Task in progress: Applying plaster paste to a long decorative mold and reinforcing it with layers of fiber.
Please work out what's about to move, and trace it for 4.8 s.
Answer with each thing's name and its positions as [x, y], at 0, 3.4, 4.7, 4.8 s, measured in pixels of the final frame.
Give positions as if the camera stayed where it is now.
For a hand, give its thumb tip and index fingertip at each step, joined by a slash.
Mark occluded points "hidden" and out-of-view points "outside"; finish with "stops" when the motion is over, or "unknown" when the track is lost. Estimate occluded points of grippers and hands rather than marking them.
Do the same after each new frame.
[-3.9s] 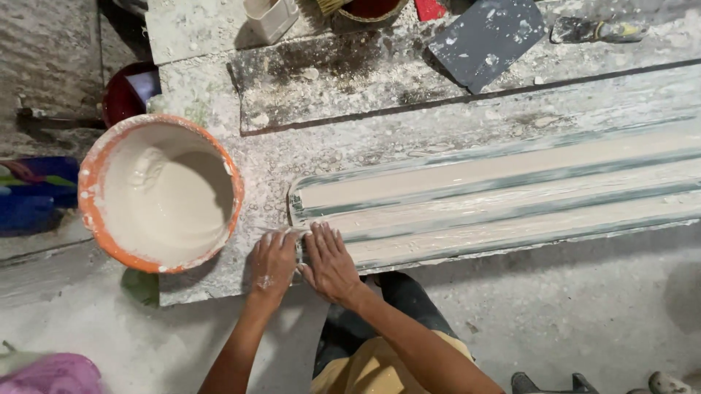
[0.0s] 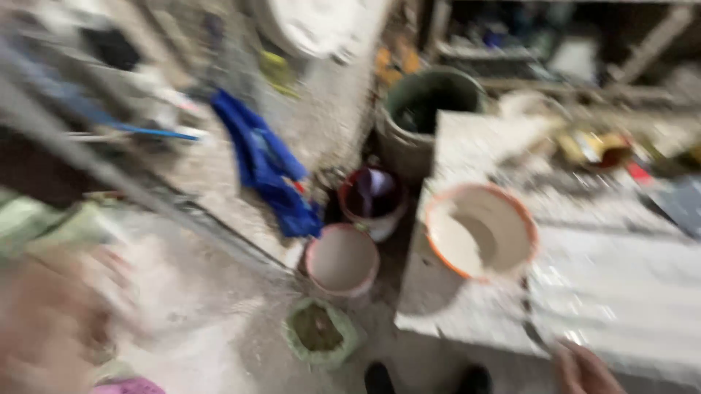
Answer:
long white fiber bundle: hidden [676, 336] outside outside
left hand: [107, 268]/[129, 263] [446, 271]/[442, 284] [583, 360]/[564, 328] [650, 372]/[625, 337]

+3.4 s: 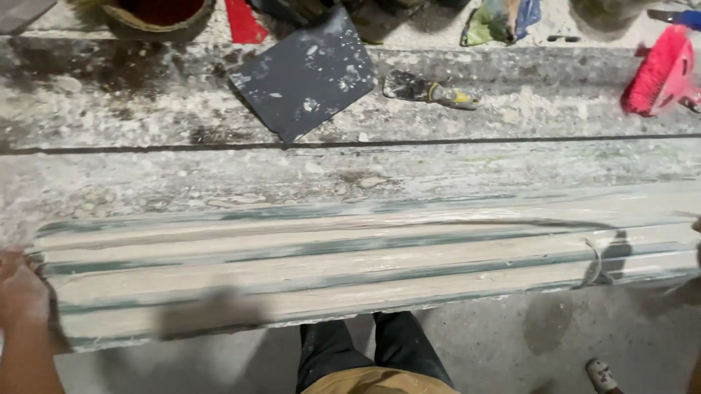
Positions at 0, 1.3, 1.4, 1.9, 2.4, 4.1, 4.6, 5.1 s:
long white fiber bundle: [367, 224] [417, 216] [447, 215] [577, 217] [670, 240] outside outside outside
left hand: [7, 246]/[31, 256] [189, 324]/[182, 287] [262, 316]/[253, 279] [656, 265]/[633, 259] [691, 220]/[686, 224] outside outside outside

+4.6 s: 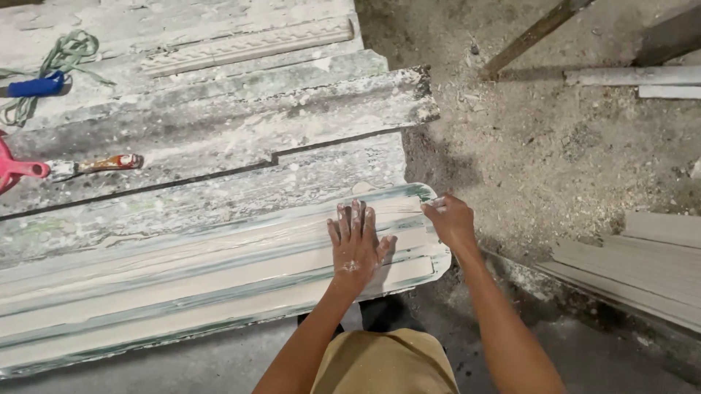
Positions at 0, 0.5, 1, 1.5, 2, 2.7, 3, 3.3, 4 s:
long white fiber bundle: [219, 247] [229, 249] [221, 251] [216, 247] [222, 247] [126, 270] [28, 290] [21, 293] outside
left hand: [391, 237]/[371, 207] [423, 228]/[420, 199] [412, 208]/[414, 201] [402, 207]/[400, 206] [383, 242]/[379, 211] [195, 287]/[182, 255] [89, 295]/[76, 270] [129, 315]/[124, 281] outside
right hand: [421, 208]/[431, 209] [436, 205]/[439, 209] [419, 210]/[422, 194] [410, 207]/[412, 202] [397, 225]/[413, 201] [229, 280]/[246, 246] [155, 296]/[166, 263] [143, 317]/[146, 282] outside/[28, 291]

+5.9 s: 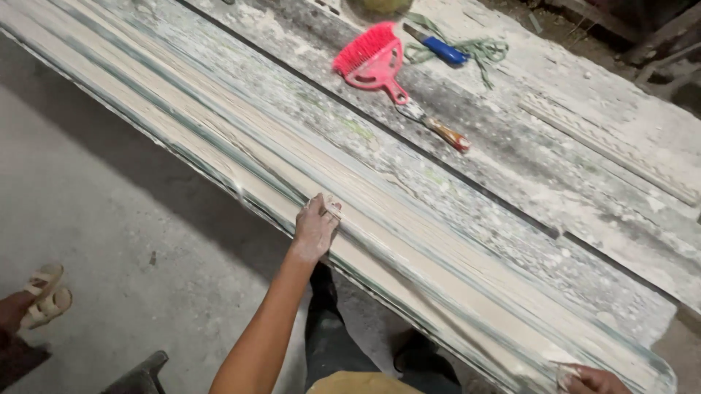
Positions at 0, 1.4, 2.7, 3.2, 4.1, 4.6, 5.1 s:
long white fiber bundle: [340, 224] [446, 287] [460, 298] [465, 297] [459, 298] [494, 316] [493, 311]
left hand: [317, 198]/[325, 196] outside/[598, 374] outside/[585, 370] outside/[585, 368] outside/[613, 389] outside outside
right hand: [568, 382]/[555, 370] outside outside outside outside outside outside

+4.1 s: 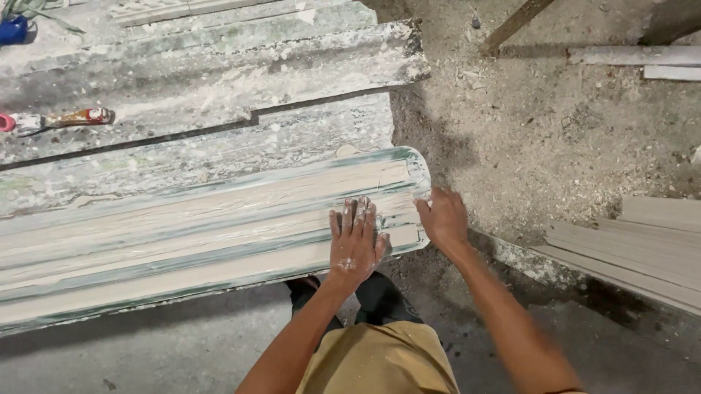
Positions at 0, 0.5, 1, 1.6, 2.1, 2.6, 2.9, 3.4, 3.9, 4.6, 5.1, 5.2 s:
long white fiber bundle: [214, 243] [213, 245] [200, 237] [197, 241] [208, 243] [215, 237] [214, 238] [221, 236] [193, 240] [104, 249] [64, 249] [61, 248]
left hand: [384, 234]/[373, 203] [412, 221]/[402, 189] [418, 214]/[421, 194] [408, 189]/[400, 191] [393, 214]/[390, 211] [390, 234]/[395, 207] [395, 234]/[399, 205] [394, 229]/[393, 198] [309, 257]/[301, 224] [57, 293]/[25, 271] [6, 358]/outside [38, 351]/[14, 344]
right hand: [418, 203]/[430, 204] [438, 230]/[443, 216] [454, 217]/[451, 226] [420, 205]/[425, 174] [402, 196]/[423, 189] [412, 212]/[428, 191] [407, 204]/[403, 195] [416, 192]/[432, 175] [336, 246]/[353, 214] [105, 294]/[109, 261] outside outside

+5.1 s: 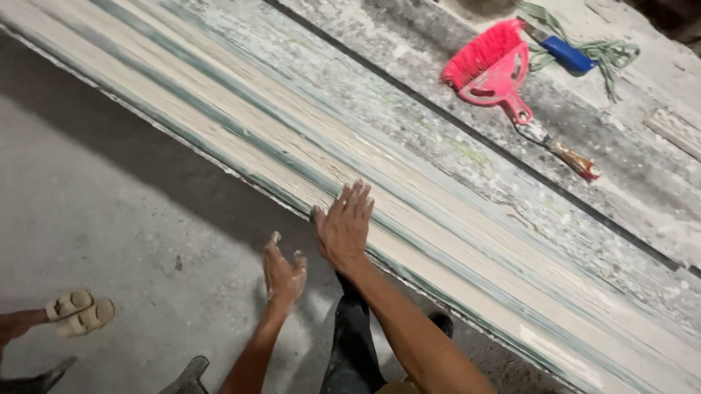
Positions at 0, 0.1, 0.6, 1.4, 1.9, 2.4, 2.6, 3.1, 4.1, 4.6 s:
long white fiber bundle: [296, 155] [293, 152] [440, 249] stops
long white fiber bundle: [257, 170] [257, 170] [345, 241] [446, 286] [494, 333] [546, 351] [560, 351] [604, 375] [621, 391] [596, 374]
left hand: [300, 255]/[278, 231] [309, 263]/[289, 238] [370, 290]/[365, 289] [436, 266]/[437, 263] outside outside/[611, 378] outside outside outside outside
right hand: [313, 206]/[346, 185] [290, 191]/[322, 168] [433, 278]/[424, 279] outside outside outside outside outside outside outside

